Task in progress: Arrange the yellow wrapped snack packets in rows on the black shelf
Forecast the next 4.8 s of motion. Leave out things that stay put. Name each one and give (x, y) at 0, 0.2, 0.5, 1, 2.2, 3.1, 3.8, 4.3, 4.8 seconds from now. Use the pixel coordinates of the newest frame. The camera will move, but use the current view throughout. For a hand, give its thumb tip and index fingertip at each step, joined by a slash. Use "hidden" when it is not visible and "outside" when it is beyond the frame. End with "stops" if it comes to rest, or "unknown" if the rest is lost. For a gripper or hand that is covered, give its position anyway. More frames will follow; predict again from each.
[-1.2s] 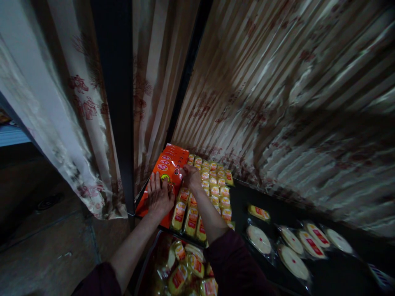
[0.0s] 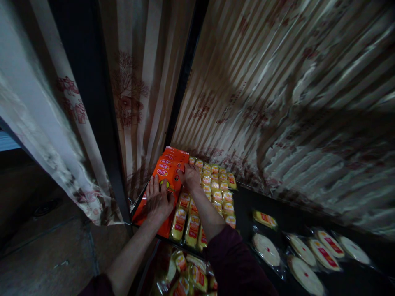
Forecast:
left hand: (170, 193)/(166, 181) (169, 193)/(166, 181) (169, 193)/(166, 181) (170, 193)/(166, 181) (170, 193)/(166, 180) (168, 194)/(163, 179) (157, 228)/(154, 202) (151, 221)/(155, 201) (155, 220)/(156, 201)
right hand: (179, 169)/(183, 167) (180, 170)/(184, 165) (181, 164)/(183, 161) (184, 165)/(184, 163) (182, 159)/(182, 155) (160, 168)/(163, 162) (156, 198)/(153, 194) (155, 199)/(153, 187) (150, 257)/(147, 230)

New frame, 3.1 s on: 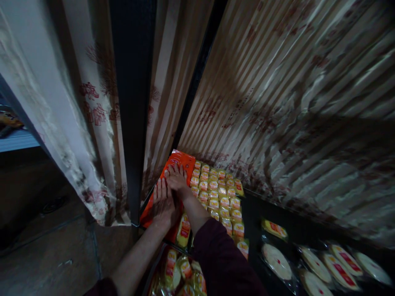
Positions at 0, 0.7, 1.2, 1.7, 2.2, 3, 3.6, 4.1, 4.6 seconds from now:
left hand: (175, 197)/(170, 182) (164, 231)/(161, 205) (158, 224)/(162, 203) (162, 222)/(163, 203) (164, 225)/(165, 204) (162, 220)/(165, 202) stops
right hand: (167, 170)/(169, 165) (163, 201)/(160, 197) (163, 201)/(161, 189) (158, 259)/(156, 232) (160, 288)/(156, 259) unknown

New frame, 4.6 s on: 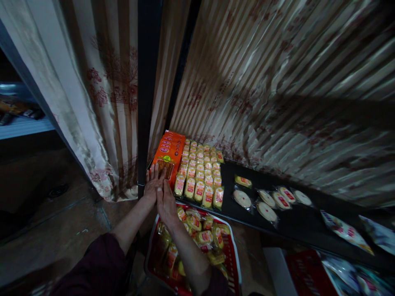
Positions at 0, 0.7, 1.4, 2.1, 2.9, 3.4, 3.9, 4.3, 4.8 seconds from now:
left hand: (163, 180)/(164, 168) (165, 179)/(166, 167) (193, 193)/(192, 178) (192, 193)/(193, 177) (176, 264)/(176, 242) (169, 274)/(171, 248) unknown
right hand: (159, 187)/(163, 179) (160, 201)/(165, 185) (208, 198)/(214, 187) (208, 200)/(212, 188) (202, 274)/(202, 255) (207, 278)/(212, 261) (226, 288)/(227, 269) (229, 289)/(227, 270) (225, 282)/(228, 265)

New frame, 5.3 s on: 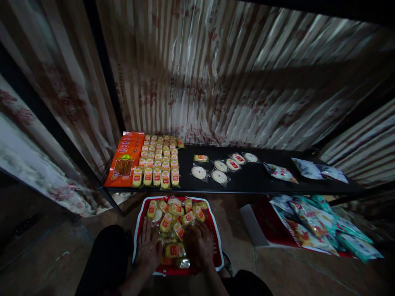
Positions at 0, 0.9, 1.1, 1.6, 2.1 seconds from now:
left hand: (156, 240)/(157, 223) (170, 226)/(167, 214) (170, 233)/(170, 219) (162, 237)/(160, 219) (171, 257)/(173, 230)
right hand: (197, 229)/(194, 223) (187, 228)/(188, 218) (186, 238)/(184, 223) (190, 234)/(191, 224) (185, 241)/(185, 228)

